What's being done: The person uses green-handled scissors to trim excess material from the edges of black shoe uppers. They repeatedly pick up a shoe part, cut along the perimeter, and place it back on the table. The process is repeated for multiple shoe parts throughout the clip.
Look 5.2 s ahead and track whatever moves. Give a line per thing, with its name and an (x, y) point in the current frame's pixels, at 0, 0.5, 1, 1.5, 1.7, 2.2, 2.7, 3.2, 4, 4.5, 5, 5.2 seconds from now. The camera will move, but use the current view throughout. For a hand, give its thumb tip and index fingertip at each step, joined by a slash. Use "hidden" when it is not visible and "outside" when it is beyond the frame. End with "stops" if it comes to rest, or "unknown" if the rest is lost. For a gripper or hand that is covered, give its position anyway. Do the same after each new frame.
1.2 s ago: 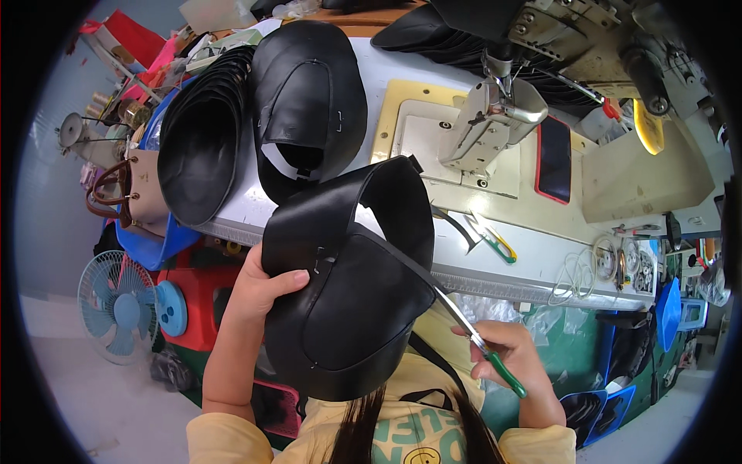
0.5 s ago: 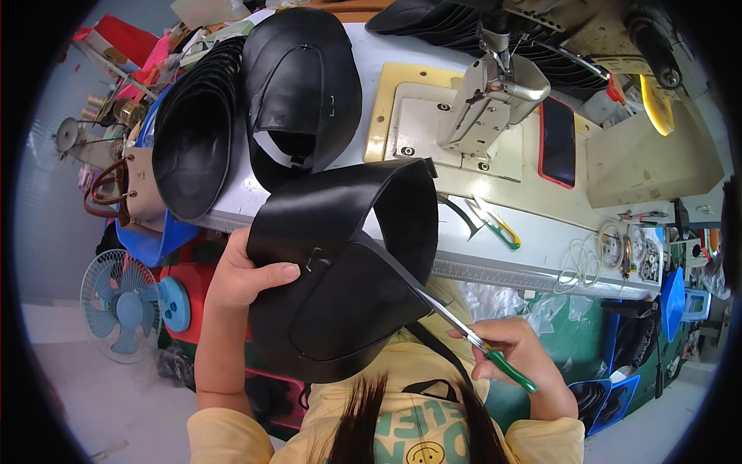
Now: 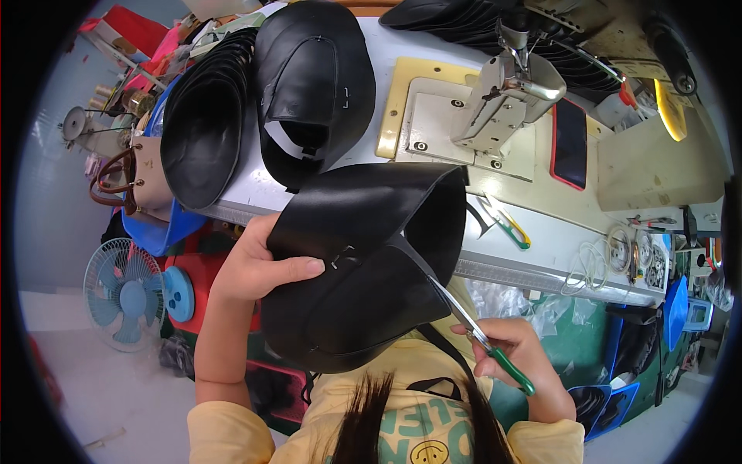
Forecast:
black leather shoe upper: (362, 263) (369, 259) (365, 274) (369, 303) (364, 324) (367, 350) (372, 353) (370, 296) (378, 248) (381, 258) stops
green-handled scissors: (482, 339) (481, 335) (474, 339) (479, 350) (484, 360) (471, 379) (471, 384) (498, 349) (456, 311) (459, 319) stops
left hand: (318, 271)/(328, 232) (327, 276)/(342, 231) (341, 267)/(374, 238) (366, 276)/(391, 259) (379, 299)/(403, 293) (397, 334)/(416, 330) (402, 340)/(417, 339) (373, 300)/(388, 271) (387, 285)/(391, 240) (370, 280)/(395, 225) (396, 280)/(405, 234) (396, 280)/(404, 233)
right hand: (468, 378)/(458, 331) (470, 377)/(456, 326) (459, 382)/(453, 329) (472, 390)/(466, 342) (479, 398)/(472, 352) (470, 408)/(466, 372) (466, 411)/(464, 377) (487, 388)/(490, 340) (426, 341)/(443, 281) (429, 346)/(452, 287) (427, 343)/(459, 278) (427, 345)/(457, 282)

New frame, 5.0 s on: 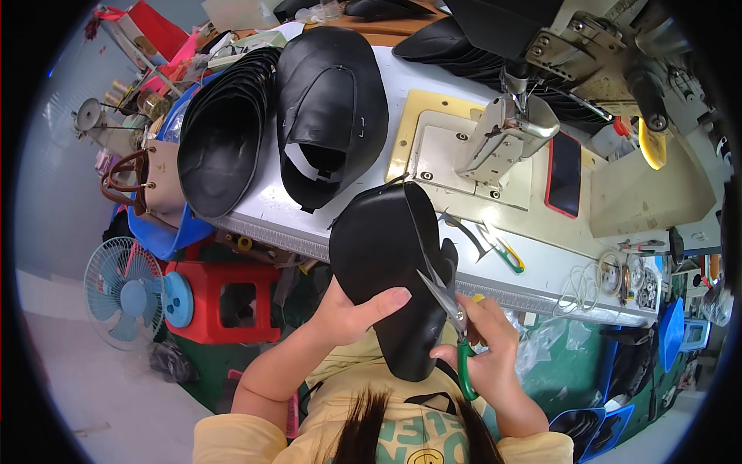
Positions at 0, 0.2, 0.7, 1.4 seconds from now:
left hand: (402, 294)/(412, 253) (402, 294)/(411, 252) (407, 295)/(415, 268) (412, 296)/(423, 268)

